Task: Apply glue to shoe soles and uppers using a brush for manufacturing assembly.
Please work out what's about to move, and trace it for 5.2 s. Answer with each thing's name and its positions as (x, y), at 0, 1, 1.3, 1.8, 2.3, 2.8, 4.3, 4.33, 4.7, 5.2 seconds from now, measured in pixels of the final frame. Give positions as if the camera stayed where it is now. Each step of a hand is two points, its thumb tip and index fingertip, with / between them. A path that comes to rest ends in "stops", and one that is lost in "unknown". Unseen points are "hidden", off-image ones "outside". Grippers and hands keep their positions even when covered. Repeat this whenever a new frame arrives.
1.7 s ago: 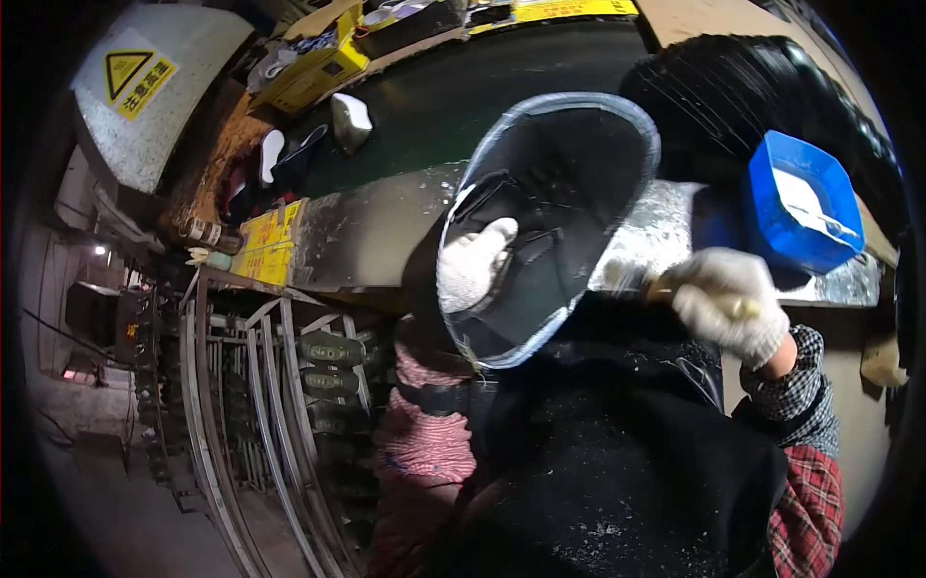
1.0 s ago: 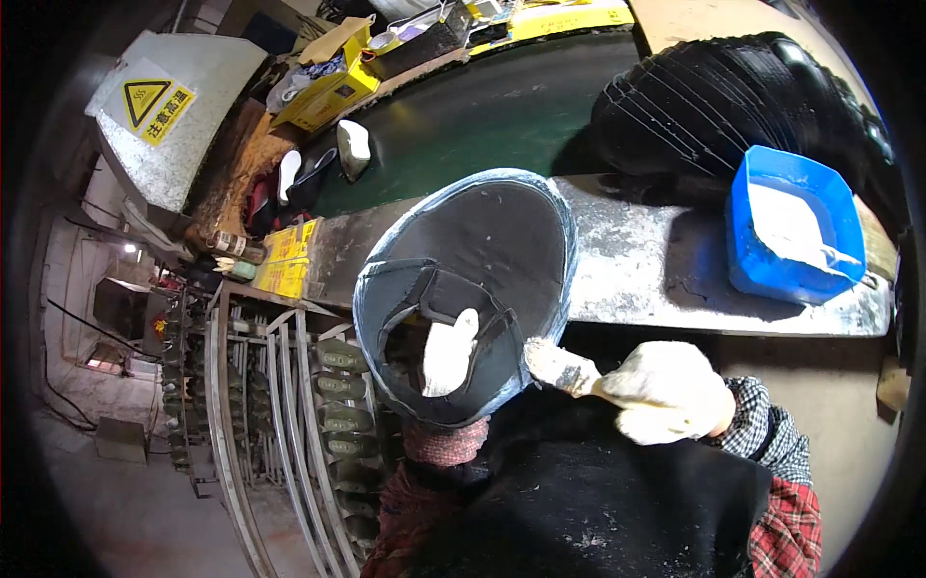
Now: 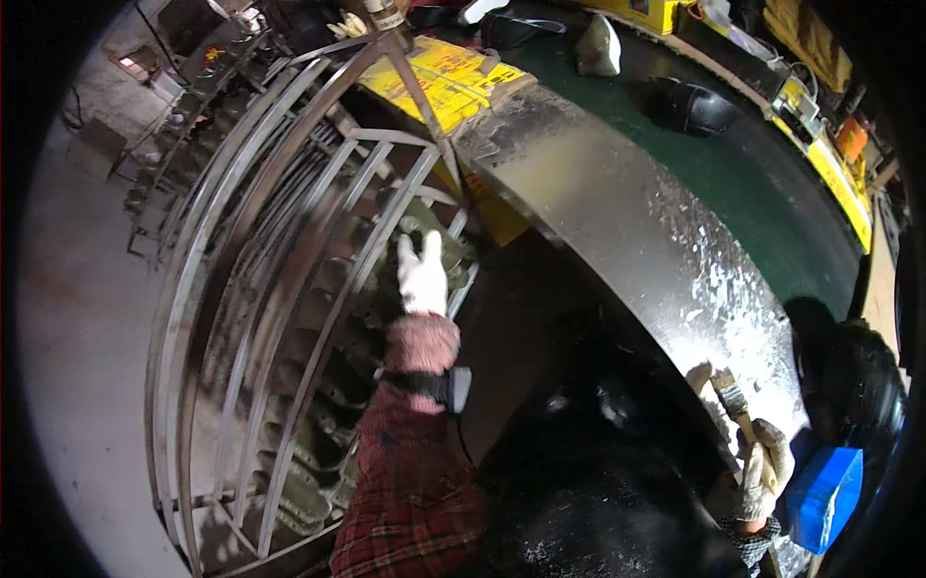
wooden-handled glue brush: (739, 413) hidden (837, 526) (786, 375) (763, 422) (733, 492) (804, 520) (804, 521) (820, 540) hidden
green shoe last with white insole: (428, 240) (648, 359) (643, 351) (638, 366) (659, 384) (665, 368) (684, 90) stops
black shoe upper: hidden hidden hidden hidden hidden hidden (832, 379) (832, 379) (837, 372) (810, 340)
left hand: (436, 242)/(407, 239) (648, 434)/(680, 405) (620, 380)/(652, 396) (608, 385)/(653, 404) (609, 388)/(651, 410) (624, 376)/(662, 394) (790, 248)/(782, 284) (808, 262)/(795, 297) (820, 303)/(822, 316) (738, 316)/(757, 271)

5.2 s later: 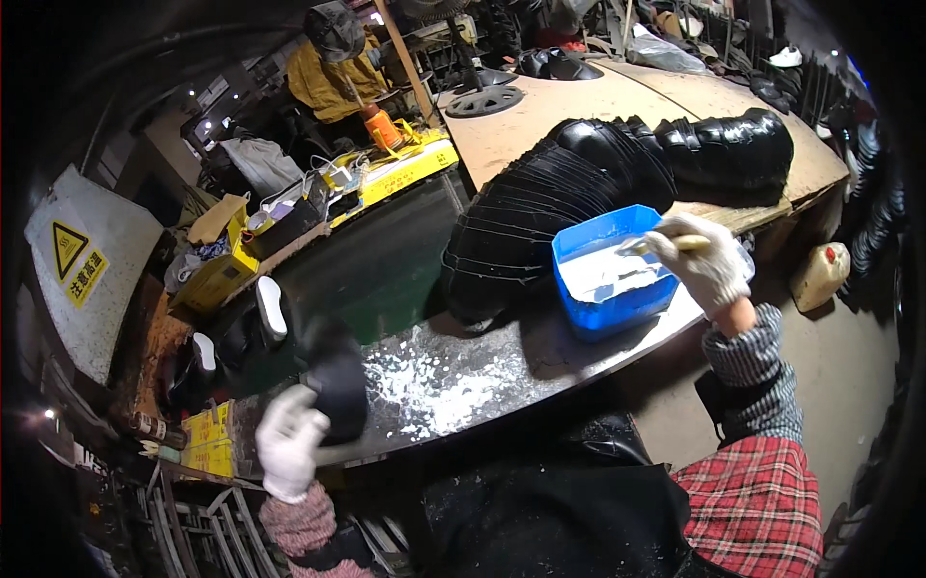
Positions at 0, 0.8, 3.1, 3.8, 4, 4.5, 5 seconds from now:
wooden-handled glue brush: (666, 244) (523, 327) (488, 372) (455, 400) (454, 407) (594, 187) (680, 236)
black shoe upper: (333, 376) (360, 429) (318, 342) (266, 325) stops
green shoe last with white insole: hidden hidden hidden (304, 553) (303, 545) (335, 498) (416, 460)
left hand: (323, 417)/(307, 390) (382, 451)/(389, 451) (352, 366)/(350, 375) (290, 541)/(306, 553) (285, 546)/(296, 538) (350, 518)/(372, 507) (380, 490)/(436, 467)
right hand: (651, 246)/(660, 243) (544, 345)/(537, 320) (505, 390)/(497, 364) (462, 410)/(472, 389) (457, 419)/(470, 394) (637, 215)/(628, 191) (688, 224)/(687, 224)

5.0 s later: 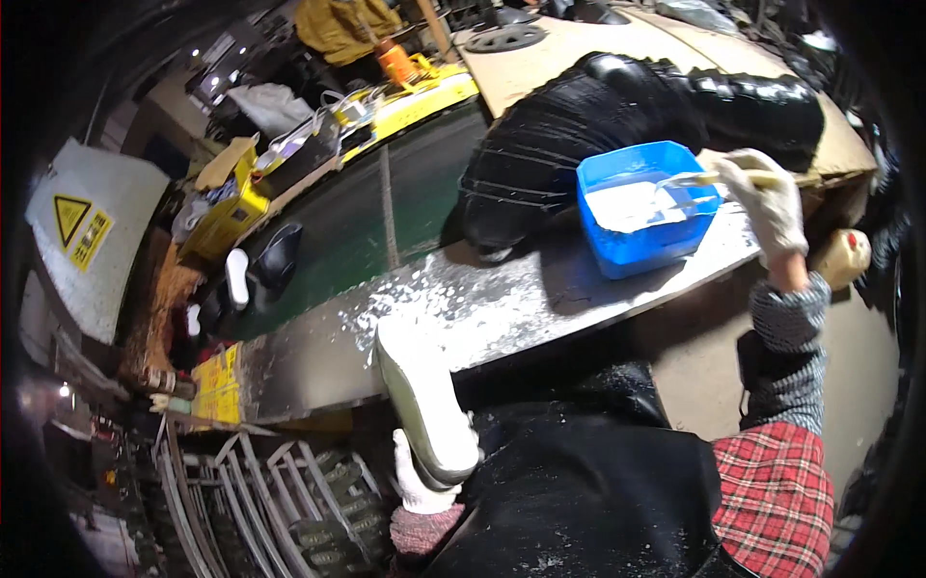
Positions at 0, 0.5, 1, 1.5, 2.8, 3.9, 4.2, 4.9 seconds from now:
wooden-handled glue brush: (712, 178) (409, 307) (396, 324) (466, 436) (531, 311) (607, 224) (352, 302) (402, 450)
green shoe last with white insole: (424, 400) (439, 404) (458, 386) (456, 374) (251, 269) stops
black shoe upper: hidden hidden hidden hidden (495, 217) (341, 422) (368, 394) (384, 330)
left hand: (385, 433)/(444, 408) (397, 442)/(444, 422) (403, 436)/(436, 411) (398, 421)/(430, 397) (350, 275)/(384, 276) (353, 447)/(371, 430) (380, 407)/(371, 384) (371, 356)/(388, 360)
right hand: (720, 166)/(718, 166) (409, 314)/(408, 307) (390, 329)/(399, 322) (491, 429)/(481, 418) (553, 347)/(537, 323) (643, 214)/(637, 211) (370, 319)/(364, 296) (426, 474)/(407, 449)

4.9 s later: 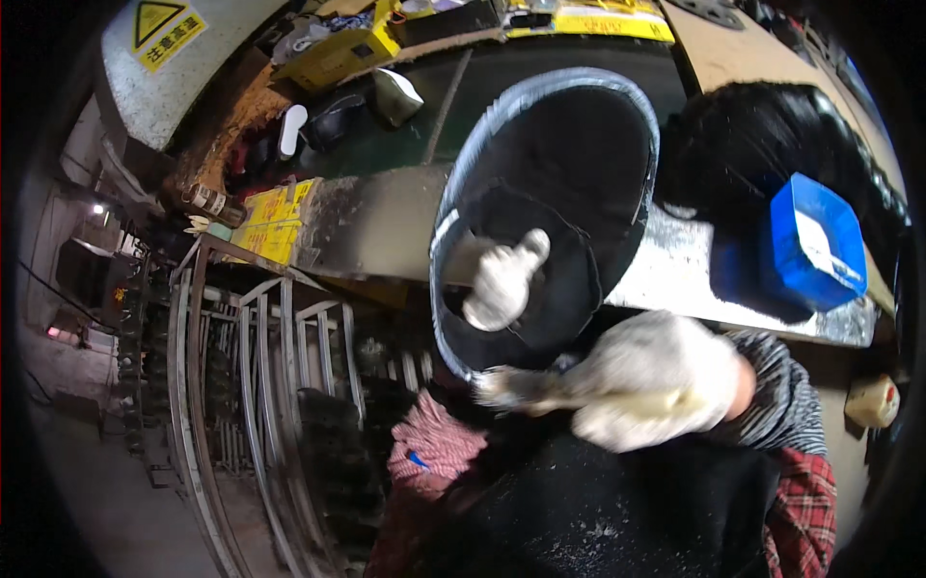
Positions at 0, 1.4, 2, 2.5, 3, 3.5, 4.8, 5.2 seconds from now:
wooden-handled glue brush: (564, 393) (702, 267) (623, 288) (603, 318) (869, 220) (867, 274) (566, 389) (603, 389)
black shoe upper: (544, 224) (493, 145) (386, 115) stops
green shoe last with white insole: hidden hidden hidden (352, 456) (476, 361) (514, 328) (532, 310) (530, 314)
left hand: (516, 248)/(536, 262) (536, 192)/(522, 165) (327, 434)/(316, 449) (349, 472)/(359, 458) (447, 491)/(506, 382) (472, 367)/(549, 364) (475, 339)/(531, 326) (472, 344)/(527, 332)
right hand: (587, 434)/(573, 394) (711, 294)/(718, 263) (638, 302)/(644, 282) (620, 334)/(622, 305) (882, 250)/(881, 230) (875, 263)/(870, 263) (578, 406)/(573, 379) (628, 400)/(618, 379)

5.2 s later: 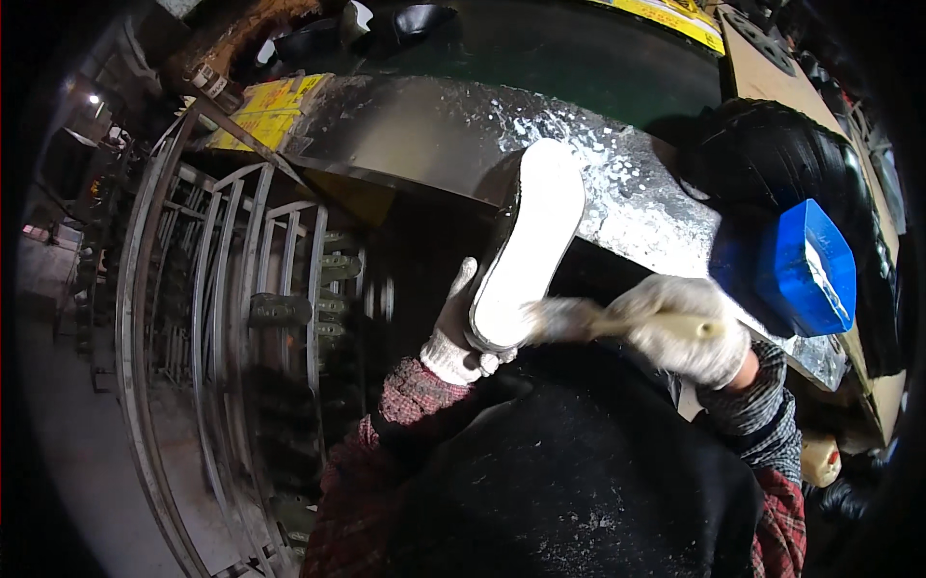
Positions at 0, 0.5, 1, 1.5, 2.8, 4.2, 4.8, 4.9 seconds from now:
wooden-handled glue brush: (608, 324) (632, 200) (585, 177) (586, 197) (832, 285) (586, 147) (745, 266) (763, 248)
green shoe last with white insole: (527, 246) (518, 281) (498, 270) (449, 199) (395, 29) stops
black shoe upper: hidden hidden hidden hidden (546, 152) (580, 158) (565, 160) (560, 163)
left hand: (459, 261)/(522, 261) (443, 277)/(506, 277) (445, 281)/(496, 284) (414, 195)/(475, 220) (515, 190)/(523, 165) (566, 219)/(563, 228) (570, 184)/(571, 190) (578, 192)/(585, 189)
right hand: (632, 340)/(623, 318) (643, 222)/(636, 194) (603, 186)/(583, 165) (577, 182)/(576, 187) (831, 273)/(832, 282) (583, 171)/(572, 133) (747, 291)/(739, 279) (775, 265)/(765, 251)

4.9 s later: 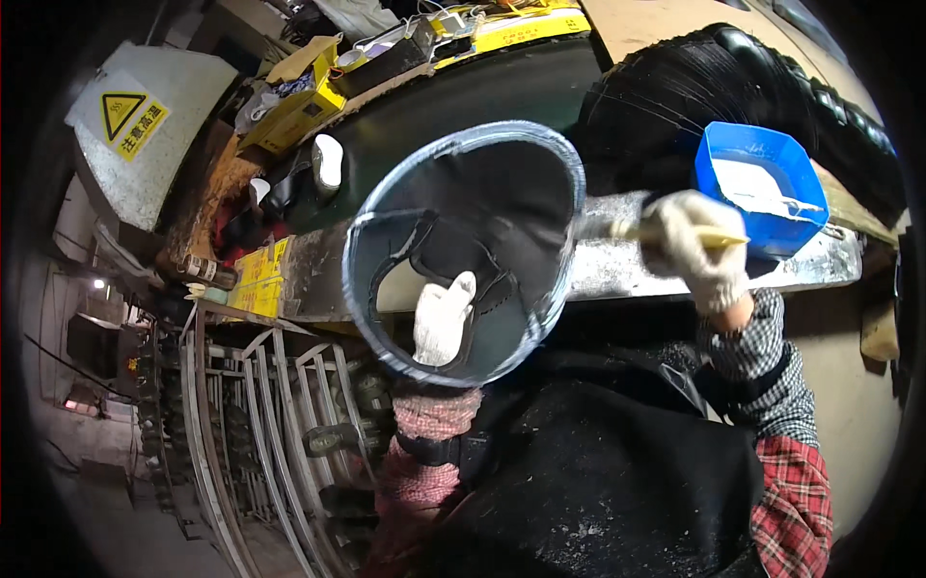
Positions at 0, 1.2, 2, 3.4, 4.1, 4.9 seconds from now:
wooden-handled glue brush: (644, 231) (611, 273) (516, 311) (533, 223) (483, 332) (532, 308)
black shoe upper: (467, 249) (345, 169) stops
green shoe last with white insole: hidden hidden (353, 426) (480, 325) (493, 315) (496, 333)
left hand: (470, 279)/(479, 270) (385, 220)/(395, 205) (343, 443)/(355, 420) (444, 357)/(499, 350) (448, 346)/(484, 331) (449, 371)/(487, 352)
right hand: (663, 240)/(652, 230) (636, 260)/(639, 267) (523, 310)/(532, 300) (539, 227)/(534, 222) (492, 341)/(485, 332) (566, 324)/(533, 303)

